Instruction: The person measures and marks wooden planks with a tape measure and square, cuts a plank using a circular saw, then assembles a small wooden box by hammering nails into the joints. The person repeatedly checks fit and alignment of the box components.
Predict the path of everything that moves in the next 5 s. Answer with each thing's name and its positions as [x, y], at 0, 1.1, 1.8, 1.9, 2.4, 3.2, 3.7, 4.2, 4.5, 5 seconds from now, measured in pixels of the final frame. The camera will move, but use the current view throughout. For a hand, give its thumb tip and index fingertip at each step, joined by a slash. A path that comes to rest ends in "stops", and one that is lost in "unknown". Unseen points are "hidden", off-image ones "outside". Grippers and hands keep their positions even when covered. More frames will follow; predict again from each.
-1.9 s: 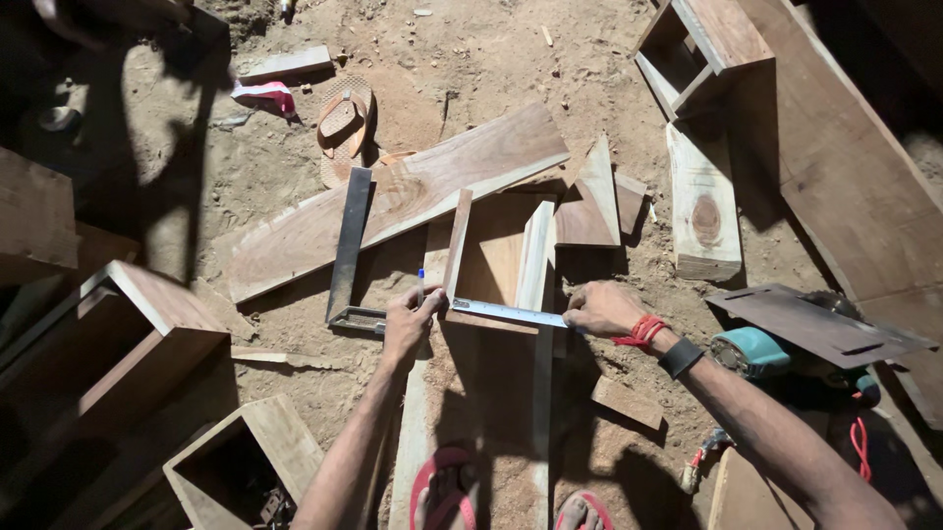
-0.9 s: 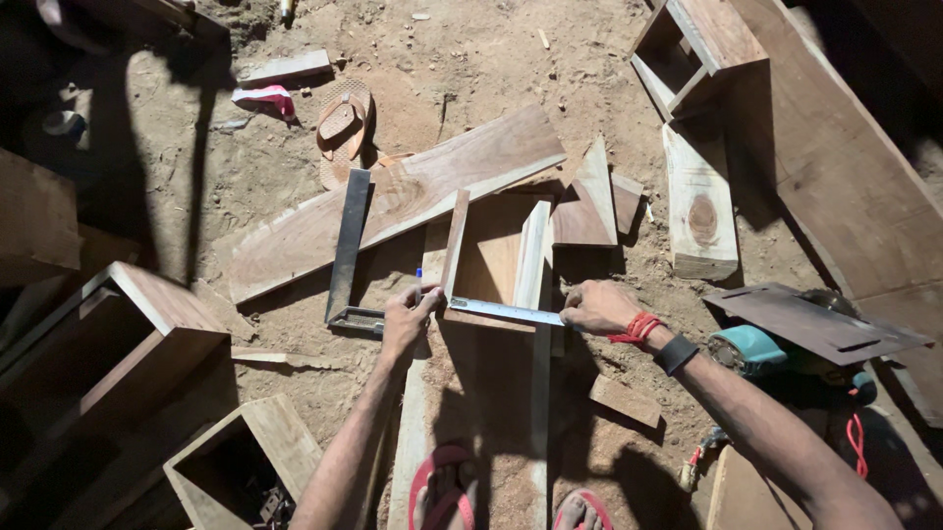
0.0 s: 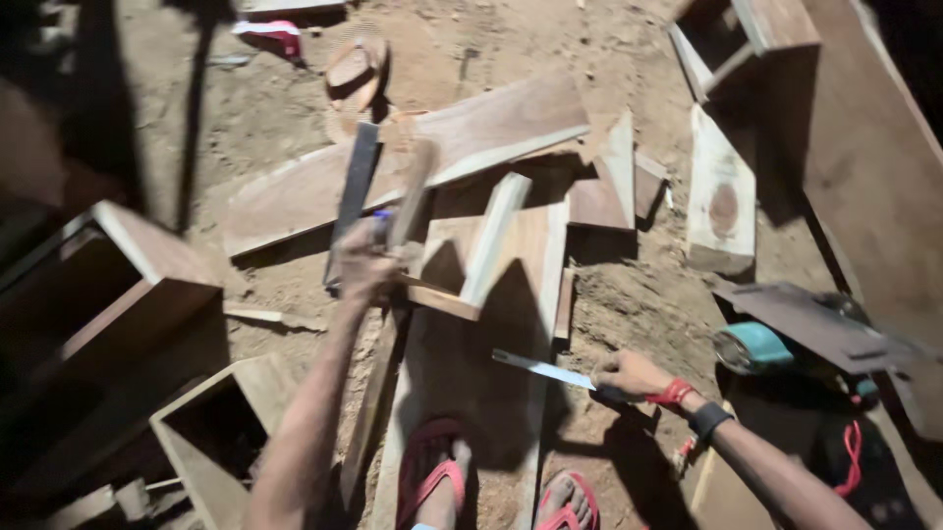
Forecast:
U-shaped unfinished wooden box: [454, 238] [217, 238] stops
blue tape measure: [610, 392] [578, 357] [617, 285] [612, 282] [583, 280] [594, 263] [601, 262] [545, 353] stops
ballpoint pen with blue cap: [380, 224] [366, 220] [366, 221] [369, 234] [359, 305] [413, 234] [447, 189] hidden hidden hidden
metal try square: [354, 206] [354, 206] [340, 186] [344, 186] [343, 259] [326, 350] stops
long wooden plank with pale edge: [410, 162] [410, 162] [410, 162] [410, 162] [410, 162] [415, 164] [437, 192] [448, 248] [445, 258] [452, 258]
triangular wood offcut: [607, 185] [607, 185] [607, 185] [607, 185] [607, 185] [602, 181] [621, 165] [582, 209] stops
left hand: [406, 241]/[393, 215] [370, 222]/[366, 213] [352, 225]/[347, 179] [349, 241]/[350, 183] [345, 316]/[339, 264] [409, 157]/[430, 105] [420, 193]/[456, 153] [445, 249]/[481, 221] [444, 270]/[478, 232] [471, 265]/[494, 233]
right hand: [589, 376]/[596, 374] [552, 345]/[545, 332] [602, 251]/[601, 248] [598, 247]/[597, 244] [573, 242]/[573, 247] [607, 222]/[605, 236] [610, 221]/[613, 227] [536, 317]/[544, 332] [551, 321]/[557, 336] [546, 308]/[559, 323]

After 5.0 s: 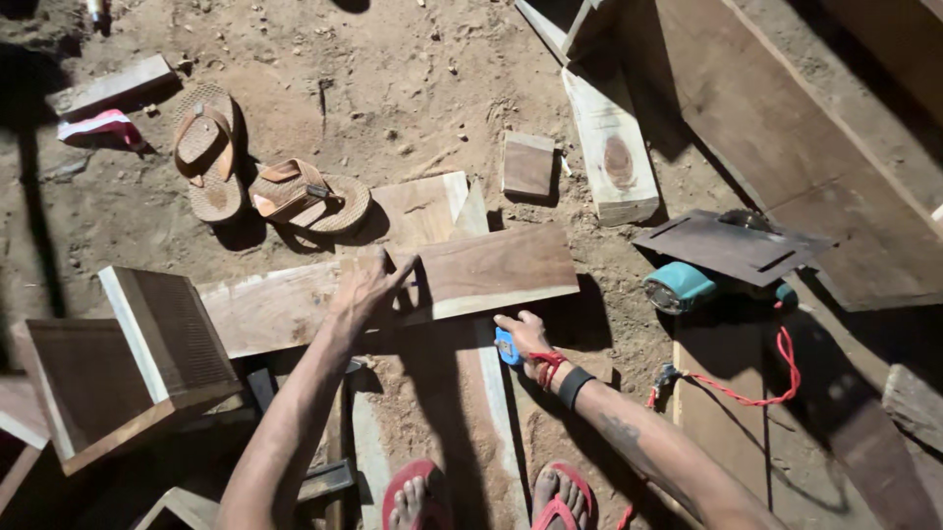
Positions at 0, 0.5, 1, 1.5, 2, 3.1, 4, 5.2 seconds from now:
blue tape measure: [507, 346] [509, 342] [513, 350] [524, 422] [508, 384] [420, 320] stops
ballpoint pen with blue cap: hidden hidden [503, 250] [528, 402] [538, 371] [613, 292] [550, 301] [549, 300]
left hand: [401, 292]/[412, 253] [506, 243]/[514, 215] [497, 250]/[498, 223] [509, 440]/[521, 402] [510, 386]/[495, 346] [416, 320]/[419, 310] stops
right hand: [489, 308]/[507, 317] [499, 311]/[498, 314] [502, 322]/[505, 334] [514, 387]/[496, 376] [521, 370]/[508, 347] [636, 265]/[579, 282] [523, 303]/[520, 297] [523, 304]/[522, 299]

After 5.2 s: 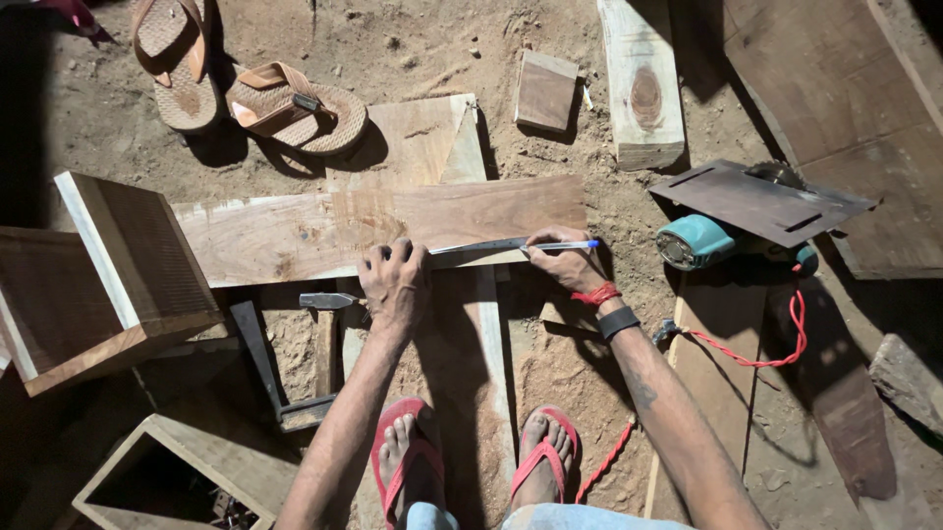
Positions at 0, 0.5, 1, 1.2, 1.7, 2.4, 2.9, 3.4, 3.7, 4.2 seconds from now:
blue tape measure: [415, 258] [416, 258] [451, 308] [441, 358] [465, 372] stops
ballpoint pen with blue cap: [561, 246] [561, 246] [667, 301] [602, 308] [570, 324] [578, 352] [578, 352] [573, 339] [582, 331] [631, 270]
metal try square: [267, 371] [267, 371] [267, 371] [267, 371] [261, 357] [401, 293] [431, 141] [493, 227] [507, 238] [503, 240]
left hand: [419, 258]/[418, 252] [419, 261]/[418, 254] [475, 312]/[460, 260] [464, 355]/[454, 308] [303, 422]/[310, 378] [407, 304]/[363, 234] [324, 37]/[274, 5] [461, 162]/[445, 146] [477, 190]/[468, 163] [474, 191]/[468, 163]
right hand: [527, 248]/[526, 242] [526, 246]/[524, 242] [636, 278]/[630, 280] [583, 312]/[585, 322] [564, 349]/[582, 347] [563, 211]/[556, 201] [442, 399]/[429, 365] [545, 376]/[557, 349] [568, 348]/[573, 338] [602, 279]/[618, 273]

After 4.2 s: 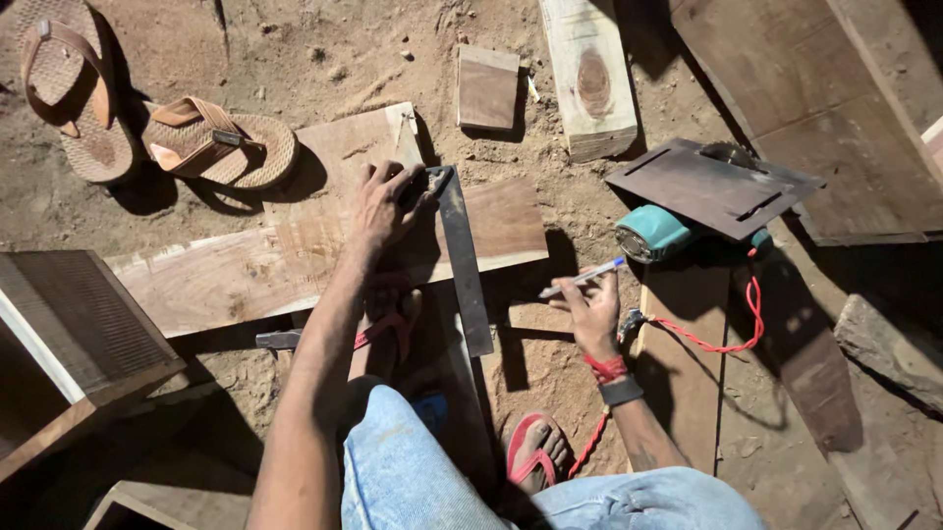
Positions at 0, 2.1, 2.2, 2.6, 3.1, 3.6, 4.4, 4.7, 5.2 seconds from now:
metal try square: [460, 247] hidden hidden hidden hidden [441, 242] [440, 237] stops
teal circular saw: [698, 208] [698, 208] [698, 208] [698, 208] [698, 208] [672, 177] [567, 284] stops
right hand: [565, 274]/[581, 265] [598, 286]/[628, 253] [690, 281]/[728, 259] [795, 232]/[755, 238] [739, 254]/[713, 246] [738, 178]/[727, 163] [581, 304]/[602, 256] [572, 310]/[591, 264] [568, 314]/[588, 269]

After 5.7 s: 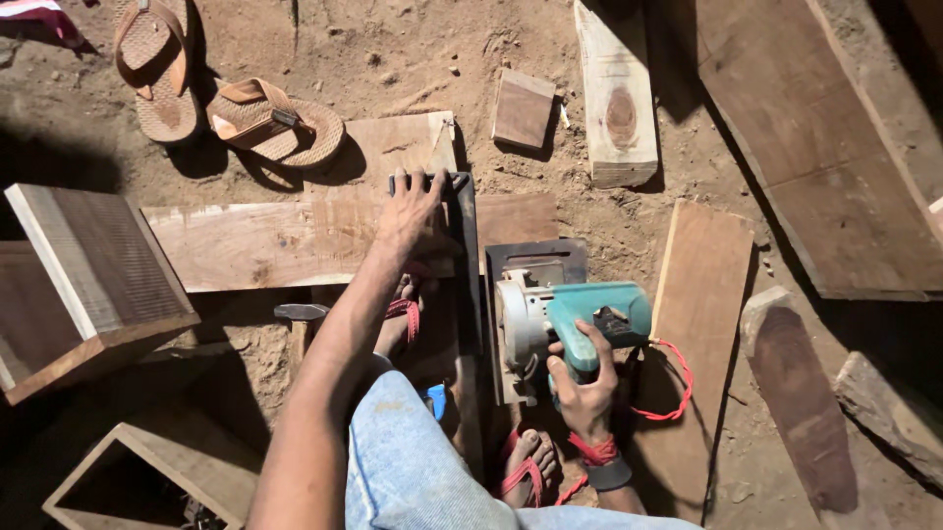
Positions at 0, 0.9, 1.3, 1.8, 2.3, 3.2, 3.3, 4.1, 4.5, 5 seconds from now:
teal circular saw: [563, 321] [555, 311] [575, 325] [587, 331] [587, 331] [565, 325] [561, 323] [551, 292] [548, 227] [669, 234]
left hand: [438, 217]/[447, 160] [435, 213]/[444, 167] [442, 238]/[442, 173] [430, 200]/[445, 176] [424, 195]/[443, 174] [444, 244]/[440, 170] [448, 244]/[442, 167] [431, 219]/[441, 171] [430, 214]/[440, 168] [422, 217]/[441, 168]
right hand: [553, 361]/[578, 322] [544, 346]/[571, 307] [573, 360]/[599, 321] [584, 366]/[611, 328] [584, 366]/[611, 329] [560, 367]/[585, 329] [553, 366]/[578, 327] [541, 325]/[563, 293] [541, 250]/[560, 218] [714, 242]/[710, 243]

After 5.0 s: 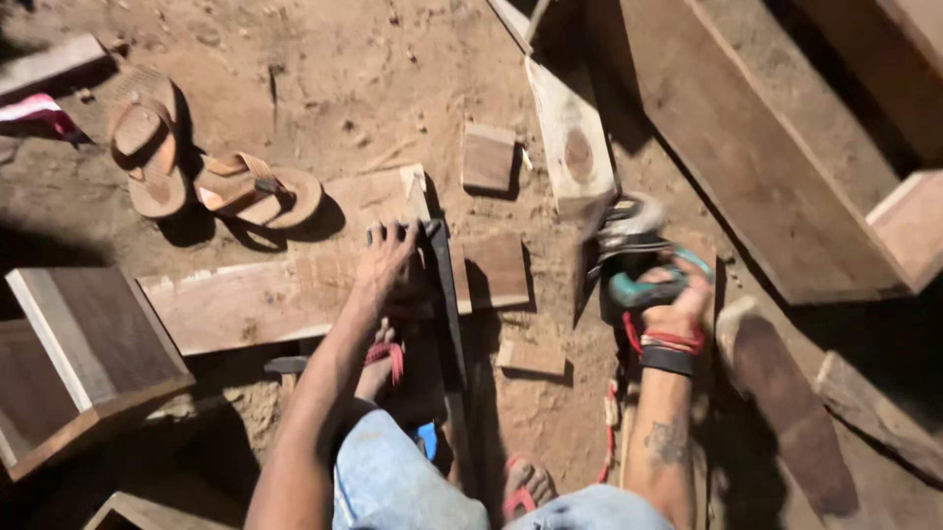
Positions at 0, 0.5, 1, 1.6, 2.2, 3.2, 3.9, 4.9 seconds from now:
U-shaped unfinished wooden box: [81, 365] [81, 365] [81, 365] [81, 365] [81, 343] [93, 328] [448, 302] [399, 226]
metal try square: [443, 291] [443, 288] [336, 296] [357, 370] [376, 375] stops
teal circular saw: [634, 258] [693, 291] [682, 287] stops
small sawn wooden panel: [497, 272] [497, 272] [497, 272] [496, 263] [450, 266] [411, 296] [537, 260] [494, 293]
left hand: [402, 263]/[416, 216] [400, 247]/[418, 208] [278, 330]/[243, 320] [322, 421]/[281, 408] [119, 360]/[169, 359] [149, 358]/[156, 369] [388, 272]/[391, 233] [345, 325]/[334, 303]
right hand: [676, 262]/[673, 263] [751, 330]/[750, 328] [532, 288]/[549, 260] [494, 270]/[509, 254] [482, 253]/[471, 257] [437, 287]/[429, 278] [553, 274]/[535, 264] [507, 305]/[524, 281]

